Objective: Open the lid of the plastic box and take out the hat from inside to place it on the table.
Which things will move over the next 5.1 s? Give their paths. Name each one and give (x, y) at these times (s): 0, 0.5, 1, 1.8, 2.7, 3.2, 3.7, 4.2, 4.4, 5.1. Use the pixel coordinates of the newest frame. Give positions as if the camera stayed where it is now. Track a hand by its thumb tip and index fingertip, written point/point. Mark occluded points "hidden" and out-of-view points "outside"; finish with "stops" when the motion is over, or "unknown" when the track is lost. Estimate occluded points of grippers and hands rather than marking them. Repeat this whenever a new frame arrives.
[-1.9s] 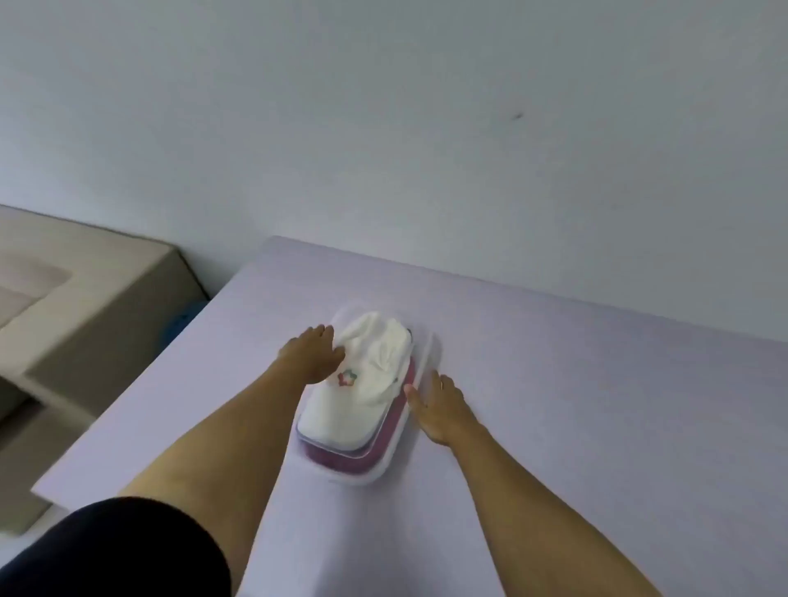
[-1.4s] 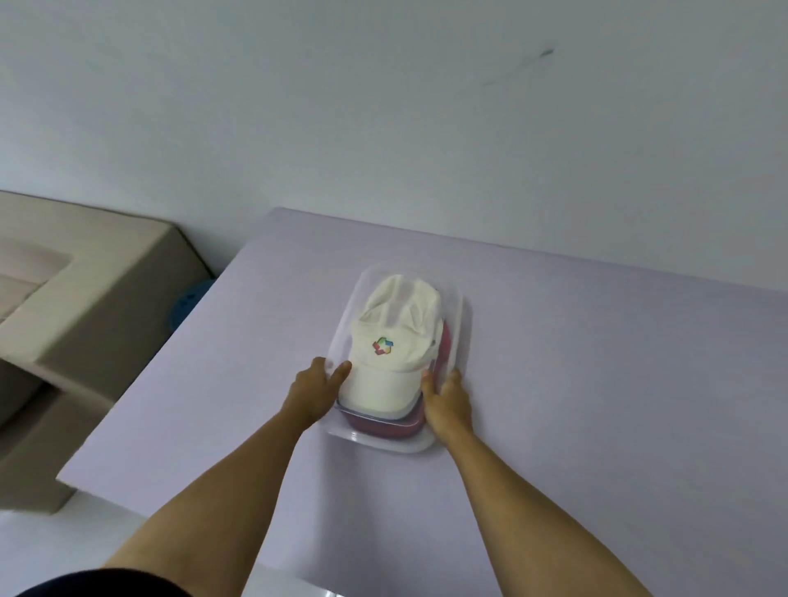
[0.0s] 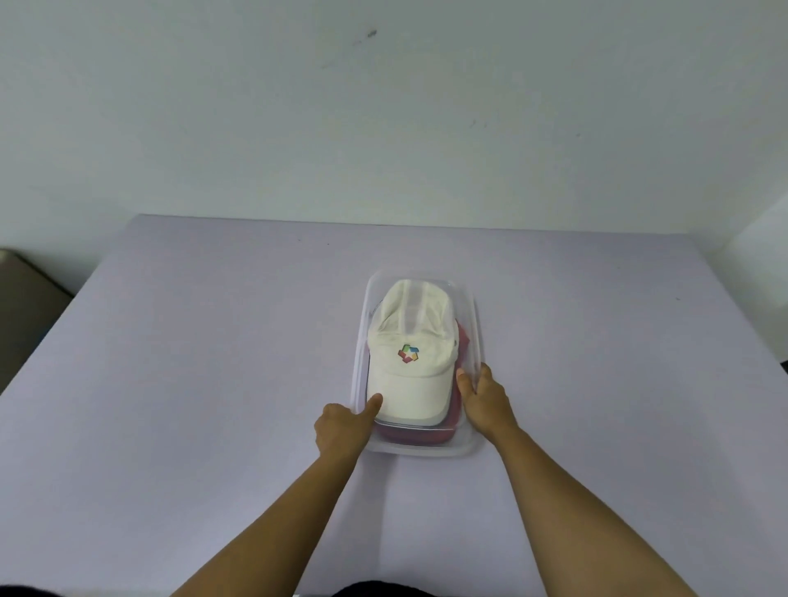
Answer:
clear plastic lid: (416, 356) (414, 354) (414, 345) (277, 327) (310, 372) (304, 368) stops
white cap with colorful logo: (412, 352) (410, 349) (410, 349) (410, 349) (410, 349) (410, 349) (408, 349) (429, 298) (483, 255) (518, 289)
red cap with black patch: (427, 432) (443, 349) stops
left hand: (376, 391)/(354, 423) (373, 391)/(353, 419) (374, 384)/(339, 393) (237, 357)/(213, 348) (265, 389)/(246, 390) (366, 359)/(345, 339) (361, 362)/(348, 344) (359, 359)/(351, 353) stops
right hand: (459, 368)/(479, 359) (458, 367)/(475, 360) (462, 364)/(479, 353) (360, 450)/(388, 386) (377, 450)/(375, 429) (411, 427)/(393, 354) (422, 434)/(395, 358) (455, 342)/(439, 305) (519, 326)/(506, 285) (528, 349)/(518, 301)

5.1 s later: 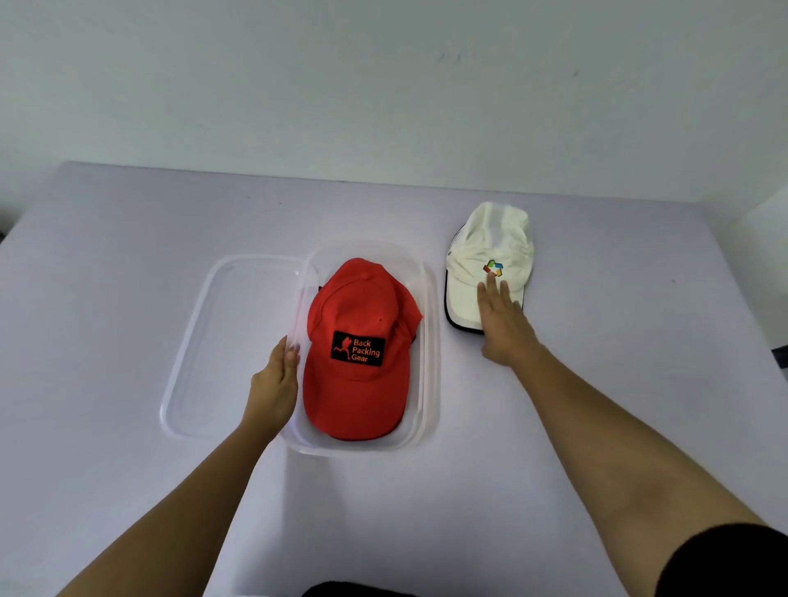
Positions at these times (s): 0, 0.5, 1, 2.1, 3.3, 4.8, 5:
white cap with colorful logo: (490, 265) (506, 260) stops
red cap with black patch: (359, 348) (359, 348) (351, 330) (621, 417) (627, 398) stops
dark gray cap with maroon brim: hidden hidden (362, 386) (362, 386) (372, 355) (511, 402) (513, 411)
left hand: (288, 347)/(285, 337) (289, 347)/(286, 335) (289, 340)/(276, 327) (583, 415)/(557, 387) (353, 344)/(345, 326) (467, 410)/(475, 410) (477, 428)/(474, 421)
right hand: (490, 336)/(483, 281) (358, 433)/(350, 349) (384, 382)/(368, 325) (648, 495)/(687, 437) (413, 386)/(393, 343) (558, 497)/(563, 413) (550, 483)/(569, 417)

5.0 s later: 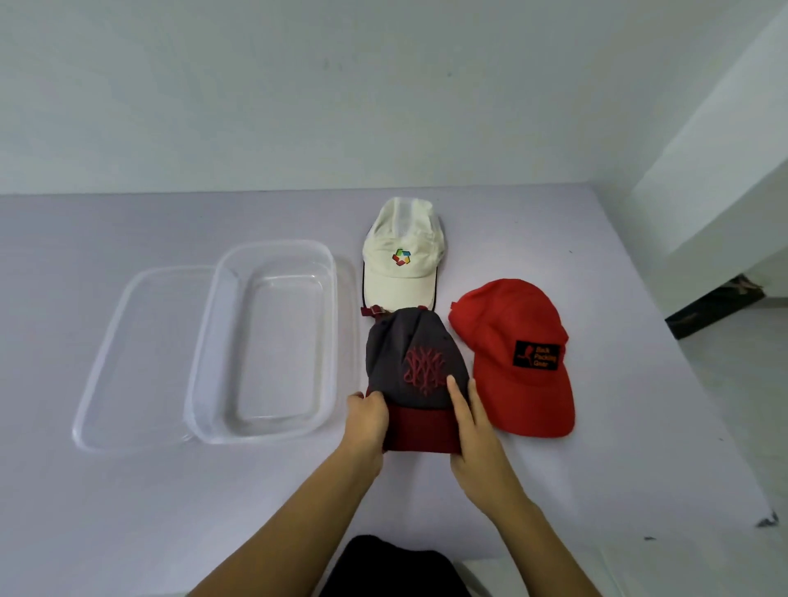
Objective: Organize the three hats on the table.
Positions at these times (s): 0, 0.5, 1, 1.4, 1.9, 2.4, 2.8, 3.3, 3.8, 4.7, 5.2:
dark gray cap with maroon brim: (416, 379) (408, 359) (407, 359) (410, 343) (416, 335) (407, 342) (410, 337) (400, 359) (392, 379) (415, 403) (413, 407)
left hand: (379, 398)/(383, 394) (388, 425)/(419, 358) (401, 405)/(402, 358) (402, 395)/(406, 351) (399, 383)/(374, 317) (425, 397)/(393, 306) (432, 405)/(396, 308) (346, 271)/(388, 286) (379, 303)/(400, 316) (380, 341)/(386, 358) (383, 336)/(388, 355)
right hand: (449, 438)/(453, 373) (448, 436)/(454, 368) (425, 397)/(431, 363) (428, 396)/(440, 332) (426, 381)/(456, 315) (419, 391)/(442, 325) (429, 382)/(450, 323) (420, 408)/(420, 356) (475, 363)/(474, 317) (422, 347)/(425, 354) (441, 334)/(433, 349)

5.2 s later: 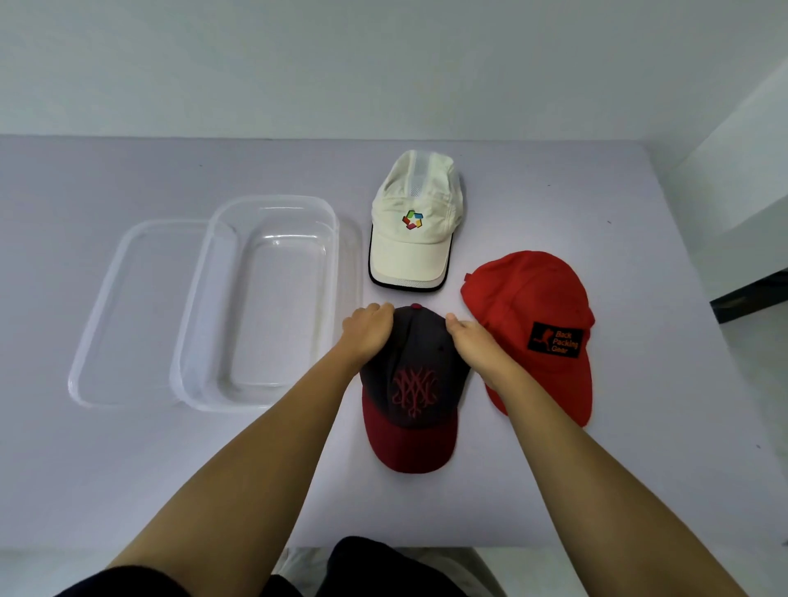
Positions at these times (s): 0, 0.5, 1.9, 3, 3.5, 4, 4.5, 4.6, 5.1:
red cap with black patch: (538, 331) (538, 331) (538, 331) (538, 331) (538, 337) (565, 332) (610, 336) (614, 340) (633, 323)
dark gray cap with maroon brim: (412, 386) (412, 383) (410, 379) (409, 371) stops
left hand: (385, 309)/(389, 329) (376, 313)/(380, 331) (381, 298)/(386, 314) (393, 233)/(399, 257) (520, 418)/(505, 356) (544, 407)/(560, 338) (650, 435)/(575, 332) (658, 441)/(585, 336) (601, 378)/(570, 301)
right hand: (450, 309)/(440, 324) (450, 312)/(447, 322) (446, 303)/(440, 320) (468, 236)/(452, 233) (565, 436)/(587, 367) (600, 397)/(630, 348) (620, 390)/(633, 344) (638, 392)/(617, 345) (650, 395)/(698, 332)

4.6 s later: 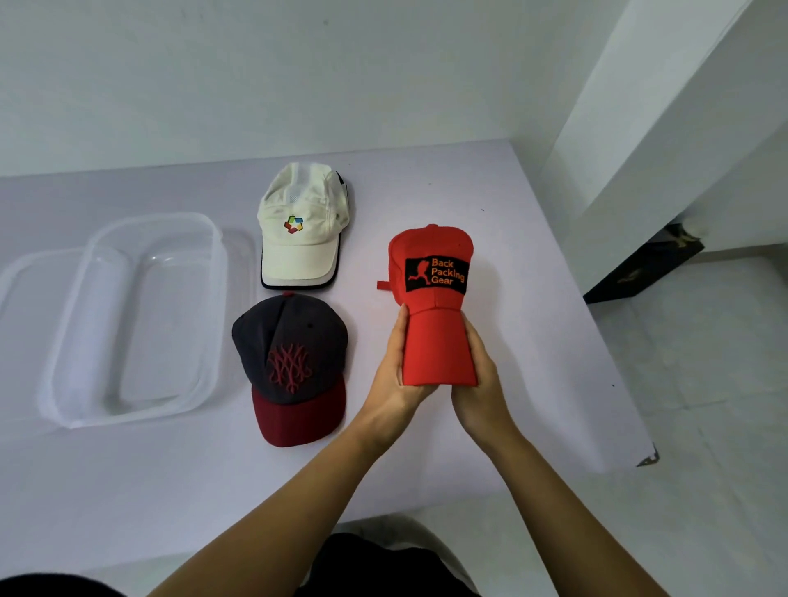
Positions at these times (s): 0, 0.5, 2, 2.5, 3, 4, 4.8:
red cap with black patch: (433, 299) (439, 280) (434, 319) (417, 348) (417, 344) stops
left hand: (456, 375)/(414, 300) (416, 331)/(386, 269) (405, 226)/(429, 237) (389, 277)/(384, 298) (381, 297)/(384, 311) (375, 293)/(375, 294) (358, 303)/(362, 314)
right hand: (444, 337)/(446, 305) (456, 339)/(485, 280) (462, 262)/(436, 263) (450, 293)/(447, 316) (444, 288)/(439, 306) (426, 282)/(424, 287) (454, 293)/(447, 300)

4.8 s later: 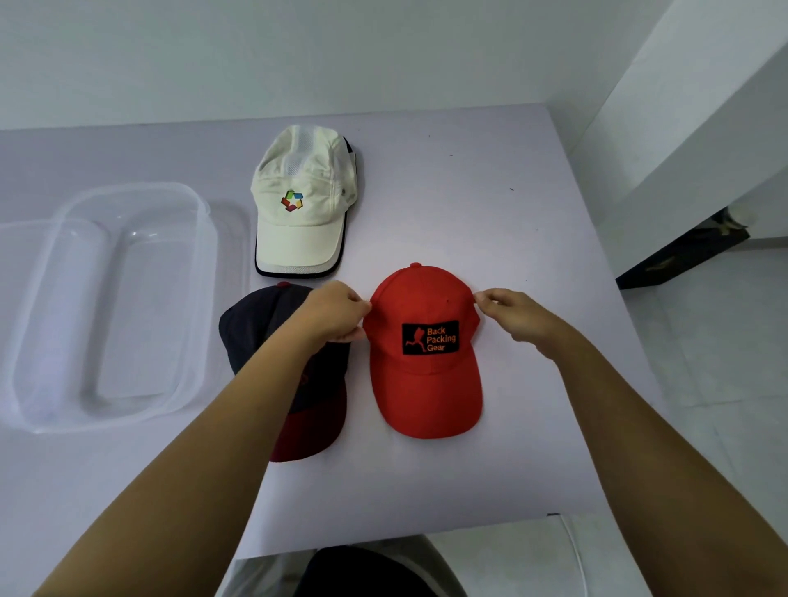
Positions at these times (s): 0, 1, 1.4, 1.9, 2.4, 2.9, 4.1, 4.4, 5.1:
white cap with colorful logo: (303, 201) (303, 201) (300, 189) (298, 172) (270, 153) (255, 163) (214, 155) (218, 180) (195, 194)
left hand: (364, 300)/(368, 312) (264, 200)/(273, 205) (255, 260)/(271, 232) (263, 223)/(283, 167) (267, 196)/(228, 135) (226, 195)/(216, 147) (98, 93)/(142, 77) (118, 72)/(159, 94) (107, 47)/(124, 88)
right hand: (476, 292)/(467, 298) (383, 194)/(384, 197) (321, 284)/(331, 226) (319, 230)/(328, 169) (271, 206)/(292, 150) (249, 209)/(271, 151) (209, 191)/(230, 118) (259, 232)/(216, 134) (170, 73)/(182, 99)

